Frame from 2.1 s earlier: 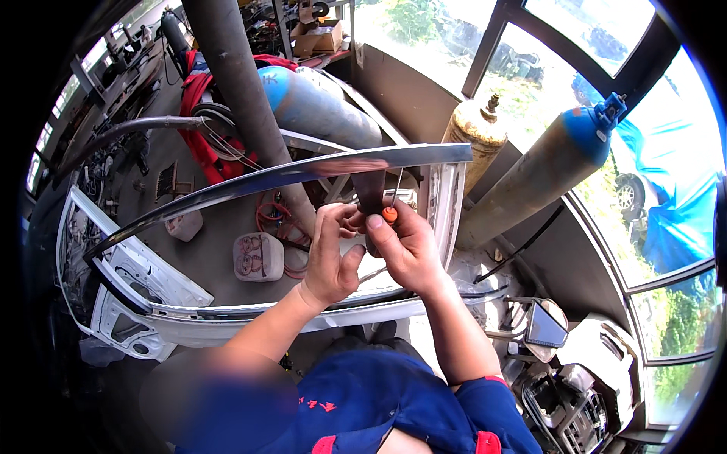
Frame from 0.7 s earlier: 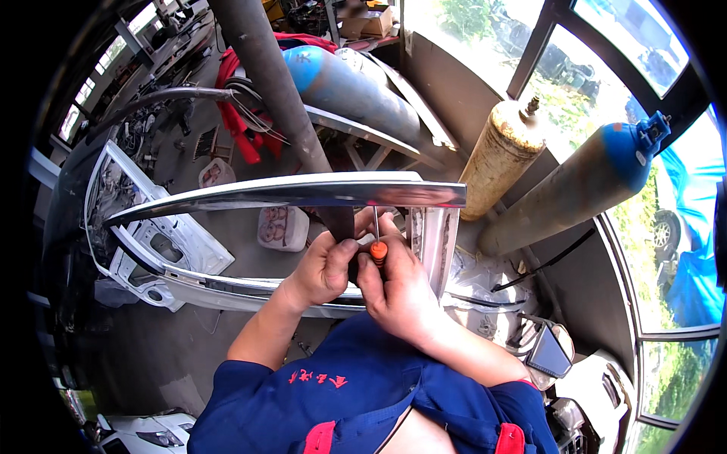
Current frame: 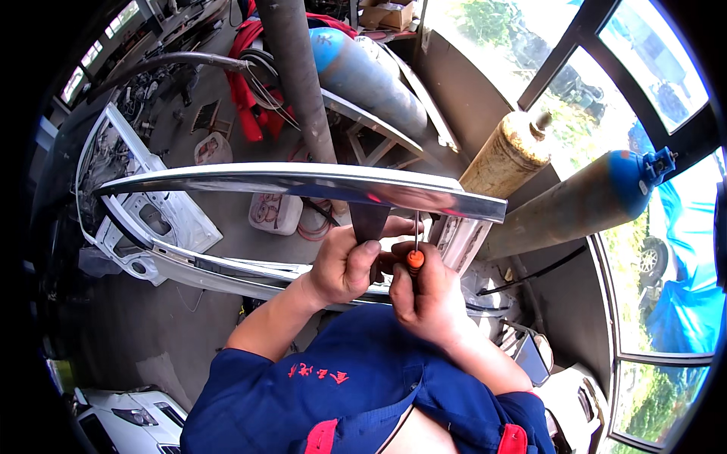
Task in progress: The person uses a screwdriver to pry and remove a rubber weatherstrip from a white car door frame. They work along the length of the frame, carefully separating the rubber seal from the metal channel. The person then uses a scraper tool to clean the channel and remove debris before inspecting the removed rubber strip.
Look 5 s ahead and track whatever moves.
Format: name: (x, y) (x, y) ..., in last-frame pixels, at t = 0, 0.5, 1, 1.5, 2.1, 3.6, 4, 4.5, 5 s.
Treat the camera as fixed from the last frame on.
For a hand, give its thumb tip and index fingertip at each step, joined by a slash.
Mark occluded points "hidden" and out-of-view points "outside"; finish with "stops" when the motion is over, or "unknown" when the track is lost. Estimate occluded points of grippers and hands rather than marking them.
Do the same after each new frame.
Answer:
orange and black screwdriver: (416, 254) (401, 266) (557, 252) (514, 198) (528, 214) (526, 207) (524, 212) (524, 206) (514, 208)
dark-handled scraper: (367, 241) (372, 238) (369, 238) (360, 243) (363, 241) (378, 255) (367, 257) (399, 255) (379, 258)
white car door with black window trim: (273, 276) (266, 274) (271, 279) (270, 318) (266, 343) (278, 321) (280, 319) (287, 316) (292, 321)
left hand: (373, 241)/(402, 220) (378, 238)/(381, 258) (379, 234)/(396, 249) (364, 242)/(377, 235) (376, 250)/(365, 226) (395, 265)/(354, 214) (380, 266)/(347, 216) (419, 261)/(366, 210) (398, 270)/(350, 221)
right hand: (396, 272)/(403, 247) (395, 281)/(405, 277) (530, 249)/(535, 203) (508, 216)/(460, 199) (479, 220)/(472, 204) (472, 207)/(481, 185) (463, 220)/(472, 187) (468, 213)/(479, 174) (456, 218)/(460, 182)

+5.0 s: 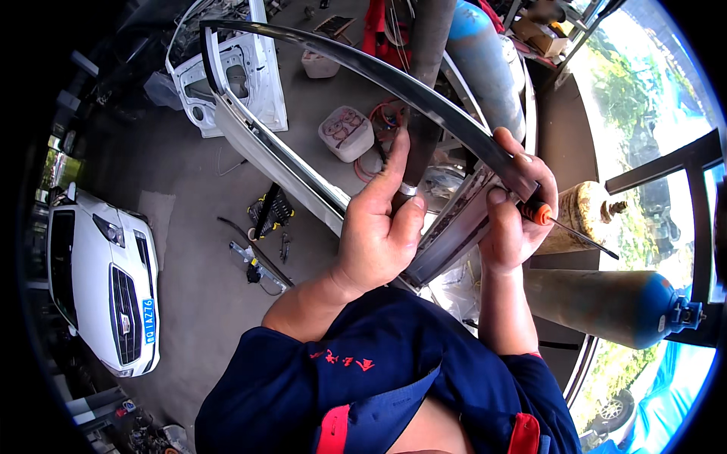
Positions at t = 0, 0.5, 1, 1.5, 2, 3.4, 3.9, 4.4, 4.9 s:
orange and black screwdriver: (550, 218) (554, 226) (543, 233) (539, 229) (532, 239) (587, 204) (480, 285) (431, 350) (469, 317)
dark-handled scraper: (409, 186) (389, 162) (432, 203) (444, 206) (407, 210) (489, 148) (393, 221) (371, 259) (350, 262)
white car door with black window trim: (301, 182) (286, 172) (309, 181) (303, 198) (292, 233) (316, 218) (312, 264) (326, 265) (298, 243)
left hand: (418, 209)/(405, 140) (394, 177)/(403, 118) (447, 207)/(442, 147) (456, 210)/(448, 146) (417, 216)/(420, 165) (495, 181)/(467, 141) (411, 224)/(429, 216) (377, 269)/(395, 249) (359, 276)/(378, 259)
right hand: (495, 195)/(516, 160) (504, 202)/(531, 165) (492, 204)/(517, 172) (491, 203)/(510, 169) (475, 218)/(488, 189) (558, 171)/(576, 126) (451, 248)/(470, 216) (411, 309)/(424, 294) (450, 307)/(430, 262)

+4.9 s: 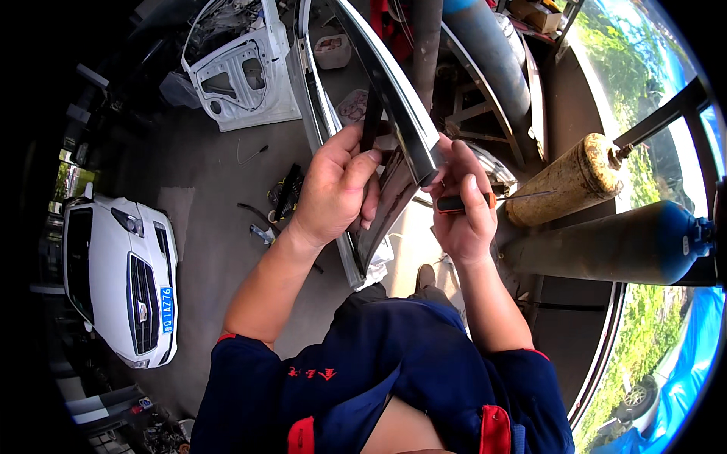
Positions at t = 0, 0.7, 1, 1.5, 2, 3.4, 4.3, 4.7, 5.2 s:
orange and black screwdriver: (486, 201) hidden hidden hidden hidden (377, 361) hidden hidden hidden
dark-handled scraper: (368, 142) (405, 154) (468, 182) (516, 204) (537, 207) (542, 165) (540, 216) (557, 238) (566, 241)
white car door with black window trim: (321, 131) (336, 136) (373, 143) (399, 152) (403, 158) (403, 251) (405, 193) (408, 172) (405, 161)
left hand: (376, 152)/(393, 142) (416, 165)/(431, 148) (474, 197)/(484, 174) (524, 219)/(529, 188) (545, 217)/(548, 206) (554, 168)/(555, 181) (545, 150)/(536, 158) (536, 107)/(541, 98) (531, 109)/(536, 96)
right hand: (465, 187)/(441, 151) (395, 225)/(391, 203) (431, 246)/(421, 225) (472, 253)/(466, 243) (494, 262)/(484, 243) (407, 362)/(412, 358) (506, 250)/(547, 236) (541, 268)/(565, 253) (558, 252)/(569, 253)

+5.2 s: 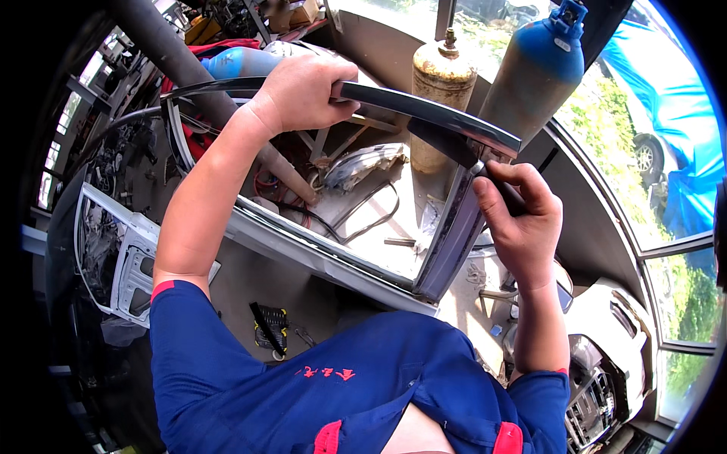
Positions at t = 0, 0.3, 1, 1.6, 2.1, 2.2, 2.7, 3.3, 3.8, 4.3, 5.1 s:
dark-handled scraper: (477, 167) (471, 171) (466, 161) (459, 158) (469, 145) (459, 152) (460, 146) (444, 149) (450, 137) (451, 134) (438, 134)
left hand: (349, 101)/(341, 88) (348, 95)/(336, 88) (350, 93)/(340, 83) (352, 89)/(342, 82) (353, 90)/(342, 82) (353, 90)/(342, 82) (353, 85)/(345, 78) stops
right hand: (480, 182)/(489, 172) (472, 186)/(482, 177) (472, 176)/(482, 163) (462, 173)/(474, 160) (469, 160)/(479, 148) (459, 168)/(471, 153) (459, 162)/(470, 147) (444, 164)/(457, 149) (450, 152)/(461, 138) (450, 145)/(457, 132) (438, 144)/(448, 133)

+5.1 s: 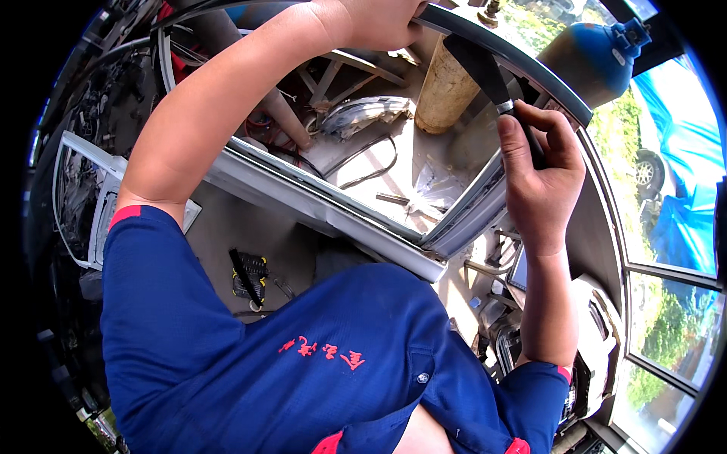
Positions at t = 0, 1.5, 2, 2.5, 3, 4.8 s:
dark-handled scraper: (505, 108) (477, 91) (461, 103) (466, 93) (463, 110) (481, 75)
white car door with black window trim: (315, 201) (362, 212) (351, 202) (351, 202) (306, 194) (330, 204)
left hand: (409, 21)/(401, 12) (379, 7)/outside (482, 160)/(459, 134) (491, 139)/(460, 109) (483, 152)/(447, 108) (503, 105)/(466, 74)
right hand: (506, 119)/(515, 109) (502, 165)/(518, 128) (508, 181)/(500, 131) outside (223, 5)/(219, 27) (209, 12)/(205, 14)

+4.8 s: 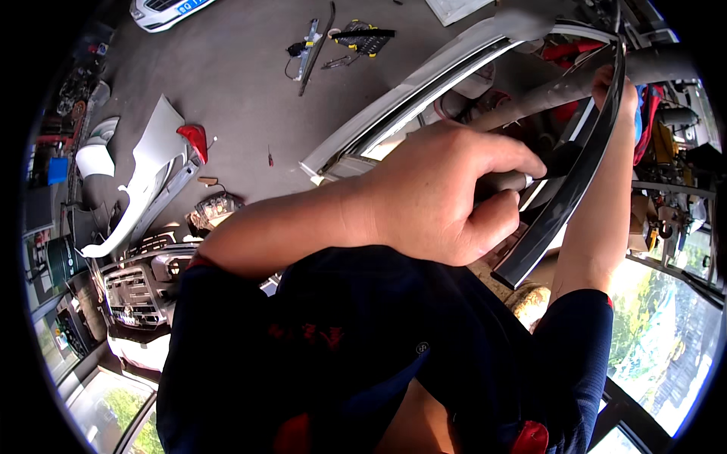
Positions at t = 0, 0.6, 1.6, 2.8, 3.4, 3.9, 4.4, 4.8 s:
dark-handled scraper: (527, 179) (504, 155) (497, 172) (485, 145) (495, 141) (495, 141) (492, 138) (487, 166)
white car door with black window trim: (403, 100) (456, 55) (413, 84) (435, 75) (423, 78) (423, 74) (443, 64) (436, 71)
left hand: (492, 198)/(527, 170) (450, 168)/(501, 138) (450, 187)/(503, 167) (441, 154)/(479, 140) (453, 145)/(491, 139) (456, 145)/(497, 140) (465, 140)/(495, 136) (452, 181)/(488, 164)
right hand: (611, 64)/(610, 59) (604, 45)/(602, 41) (602, 62)/(602, 63) (596, 61)/(588, 56) (600, 60)/(596, 57) (605, 66)/(599, 61) stops

